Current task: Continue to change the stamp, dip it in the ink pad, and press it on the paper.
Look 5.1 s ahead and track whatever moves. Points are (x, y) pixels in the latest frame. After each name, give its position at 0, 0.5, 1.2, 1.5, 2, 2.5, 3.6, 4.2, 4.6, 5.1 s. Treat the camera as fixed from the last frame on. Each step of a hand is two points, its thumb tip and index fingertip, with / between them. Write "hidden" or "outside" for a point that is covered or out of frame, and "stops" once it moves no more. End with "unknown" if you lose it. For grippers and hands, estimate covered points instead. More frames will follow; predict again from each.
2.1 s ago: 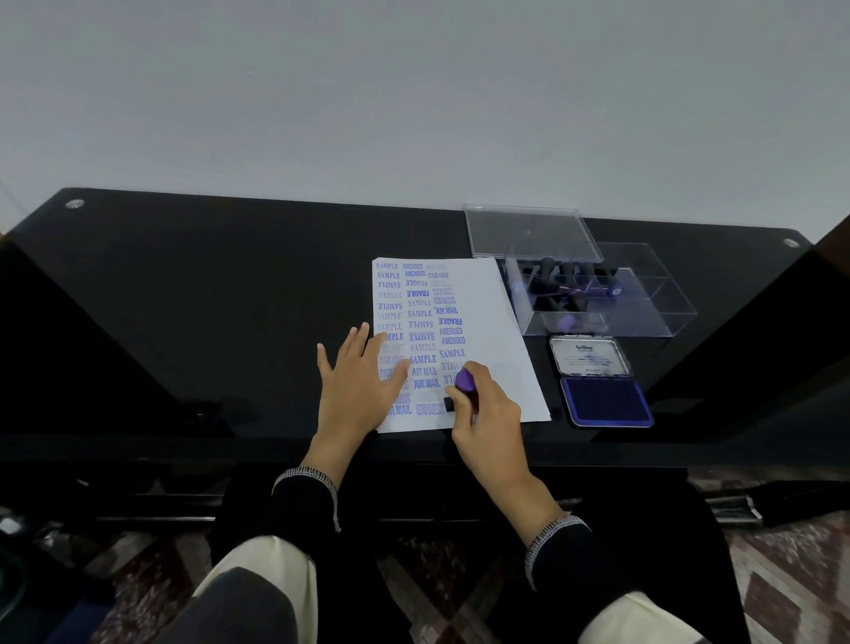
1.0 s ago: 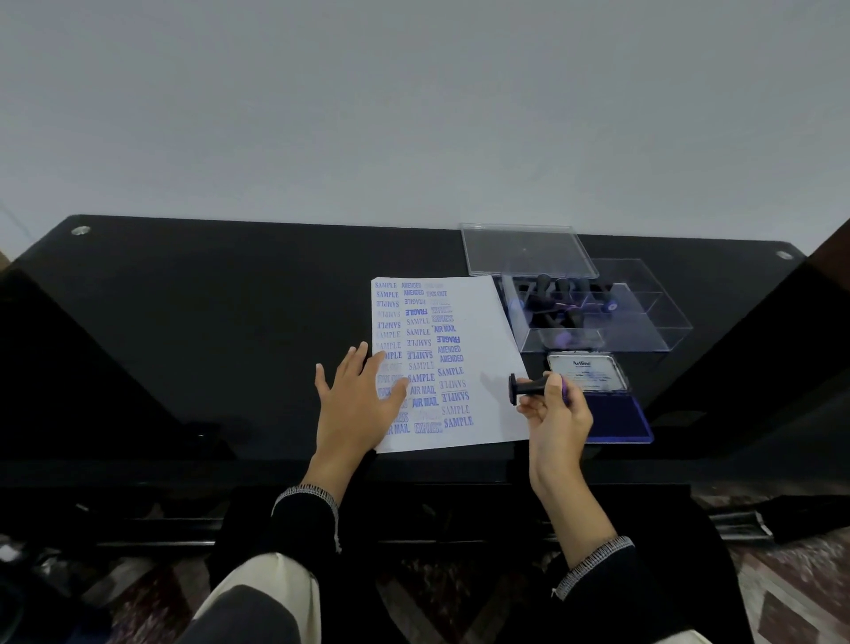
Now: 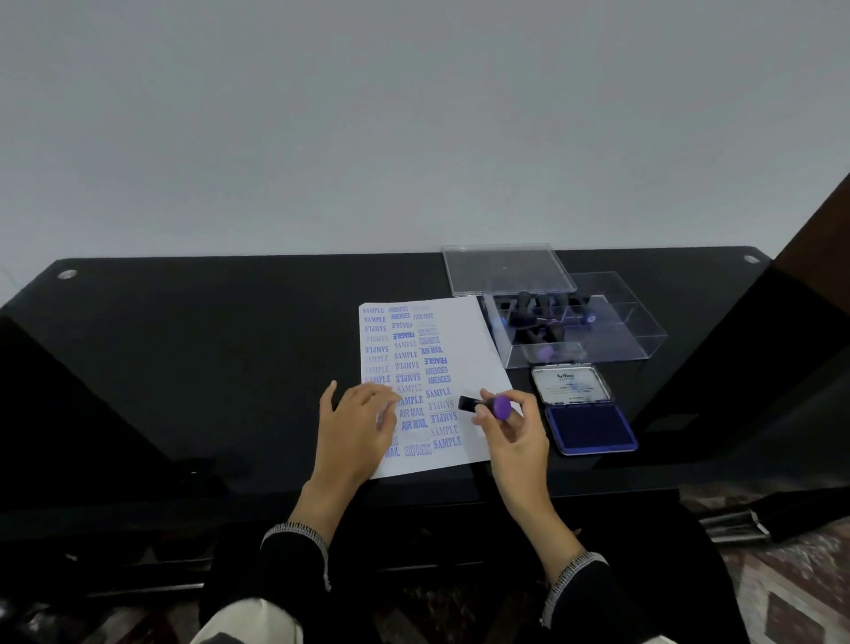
purple-topped rubber stamp: (486, 405) (555, 327) (521, 328) hidden hidden hidden hidden hidden hidden hidden
blue-topped rubber stamp: hidden hidden hidden hidden hidden (536, 262) (617, 392) (594, 409) stops
left hand: (388, 409)/(397, 401) (434, 365)/(419, 345) (440, 365)/(419, 341) (440, 365)/(418, 339) (441, 367)/(420, 341) (442, 373)/(431, 359) (466, 402)/(457, 384) (500, 421)/(504, 416) (576, 454)/(546, 386) (568, 447)/(546, 385)
right hand: (478, 408)/(492, 397) (547, 323)/(558, 317) (510, 340)/(517, 326) (515, 318)/(526, 316) (508, 300)/(515, 294) (530, 259)/(529, 264) (604, 386)/(608, 397) (583, 409)/(593, 399) stops

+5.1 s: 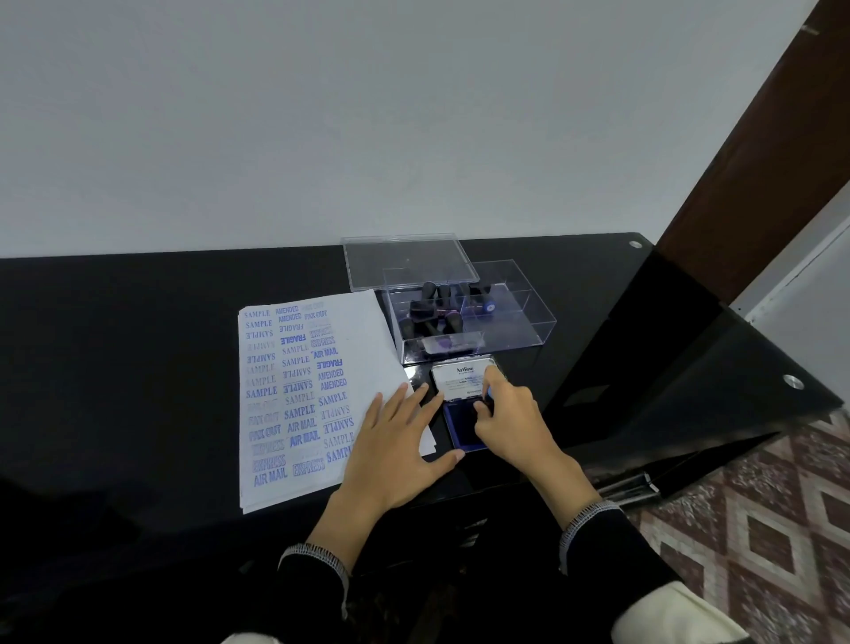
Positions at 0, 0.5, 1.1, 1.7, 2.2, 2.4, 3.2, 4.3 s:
blue-topped rubber stamp: (487, 402) (478, 406) (479, 404) (491, 405) (495, 415) (494, 408) (487, 397) (349, 443)
left hand: (462, 446)/(441, 382) (462, 446)/(442, 383) (462, 445)/(441, 383) (463, 445)/(441, 382) (461, 443)/(442, 382) (462, 443)/(441, 382) (273, 403)/(280, 382) (311, 443)/(294, 397)
right hand: (479, 403)/(486, 394) (479, 407)/(478, 392) (479, 405)/(480, 391) (485, 404)/(490, 398) (485, 411)/(494, 410) (486, 406)/(493, 403) (490, 403)/(489, 397) (336, 433)/(351, 440)

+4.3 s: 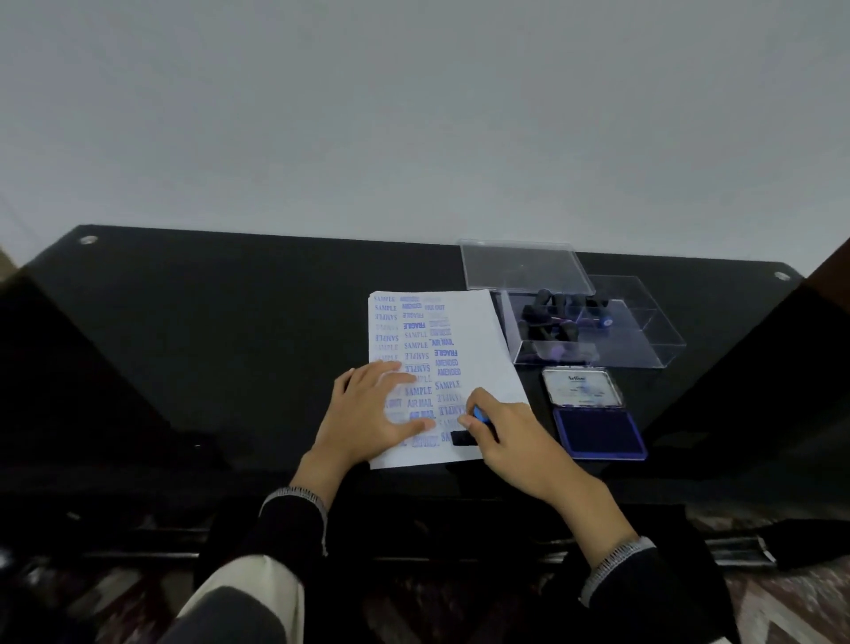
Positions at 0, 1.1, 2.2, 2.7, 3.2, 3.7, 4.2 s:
blue-topped rubber stamp: (471, 425) (456, 435) stops
left hand: (432, 420)/(416, 376) (431, 419)/(411, 374) (430, 414)/(411, 375) (429, 415)/(410, 376) (429, 414)/(410, 377) (399, 391)/(391, 368) (399, 389)/(391, 367)
right hand: (461, 414)/(473, 423) (443, 426)/(460, 430) stops

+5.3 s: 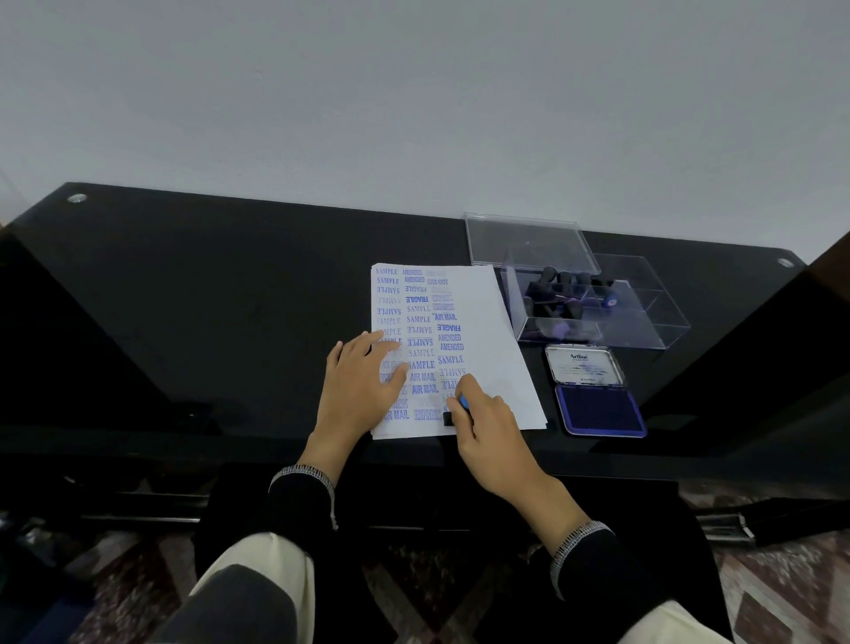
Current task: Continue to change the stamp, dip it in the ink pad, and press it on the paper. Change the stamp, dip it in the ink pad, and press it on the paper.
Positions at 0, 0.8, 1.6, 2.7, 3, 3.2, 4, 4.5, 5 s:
blue-topped rubber stamp: (457, 408) (456, 402) (456, 404) (541, 376) (535, 381) (532, 381) (569, 332) (561, 261) (543, 256)
left hand: (403, 361)/(395, 341) (402, 362)/(394, 340) (402, 362)/(394, 340) (402, 362)/(396, 341) (402, 361)/(396, 347) (402, 363)/(395, 346) (423, 347)/(425, 335) (421, 349)/(422, 334) (421, 349)/(419, 331)
right hand: (451, 398)/(458, 410) (448, 387)/(457, 399) (450, 390)/(457, 401) (552, 358)/(543, 371) (547, 363)/(540, 376) (543, 361)/(538, 377) (559, 324)/(566, 321) (552, 257)/(562, 251) (535, 252)/(544, 256)

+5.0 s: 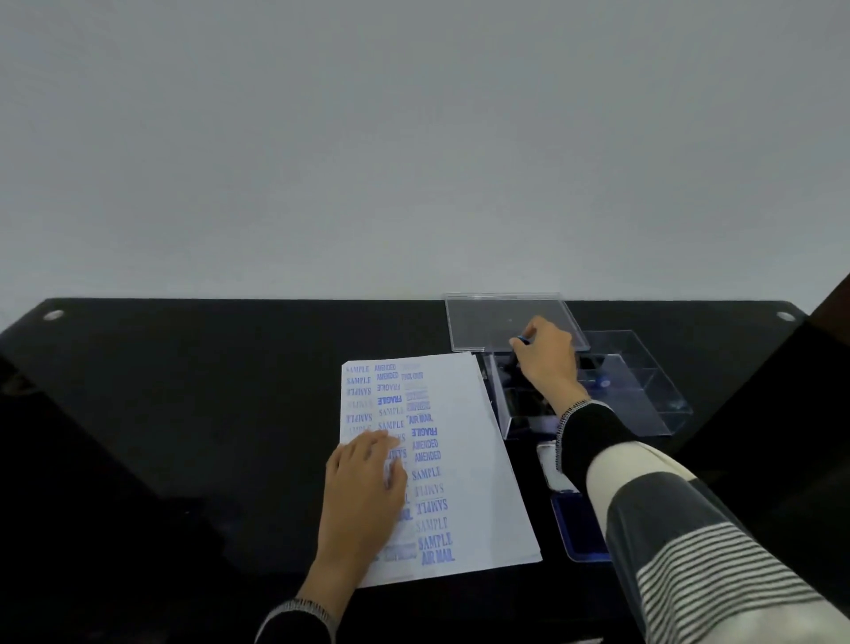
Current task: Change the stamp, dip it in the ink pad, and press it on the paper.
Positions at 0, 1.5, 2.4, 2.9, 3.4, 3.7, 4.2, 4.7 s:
blue-topped rubber stamp: hidden (530, 335) (547, 362) (649, 488) (624, 496) stops
left hand: (397, 460)/(395, 438) (397, 460)/(395, 437) (400, 464)/(400, 462) (541, 520)/(537, 485) (551, 547)/(530, 484) (554, 554)/(529, 483) (586, 560)/(556, 473) (585, 557)/(556, 472)
right hand: (515, 338)/(524, 341) (530, 326)/(532, 347) (539, 367)/(538, 374) (619, 486)/(645, 484) (609, 492)/(624, 498) (608, 495)/(622, 497) (607, 498)/(619, 499) (604, 494)/(617, 492)

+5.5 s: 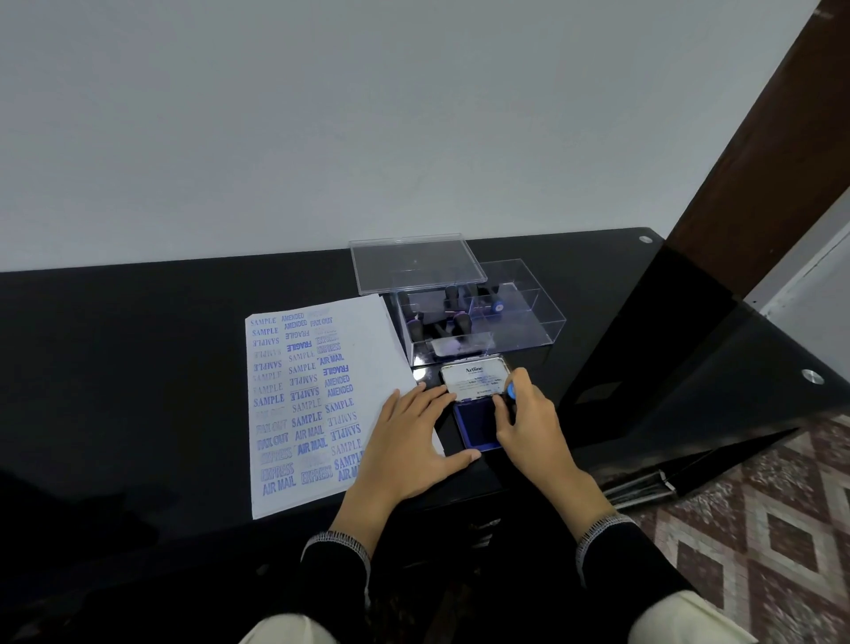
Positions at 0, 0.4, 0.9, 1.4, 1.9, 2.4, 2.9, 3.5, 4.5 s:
blue-topped rubber stamp: (510, 400) (507, 390) (507, 391) (512, 400) (509, 394) (504, 385) (510, 391) (408, 376) (412, 374)
stamped white paper sheets: (333, 396) (333, 396) (333, 396) (333, 396) (333, 396) (333, 396) (333, 396) (335, 395) (342, 412)
left hand: (479, 446)/(454, 384) (479, 446)/(455, 383) (479, 445)/(454, 383) (479, 446)/(454, 384) (480, 447)/(454, 384) (480, 447)/(454, 384) (451, 401)/(437, 373) (277, 394)/(256, 378) (270, 389)/(253, 381)
right hand: (496, 401)/(505, 397) (496, 395)/(503, 388) (496, 396)/(503, 388) (496, 398)/(505, 396) (493, 396)/(504, 393) (493, 394)/(500, 382) (496, 392)/(508, 391) (396, 369)/(408, 376) (400, 364)/(413, 370)

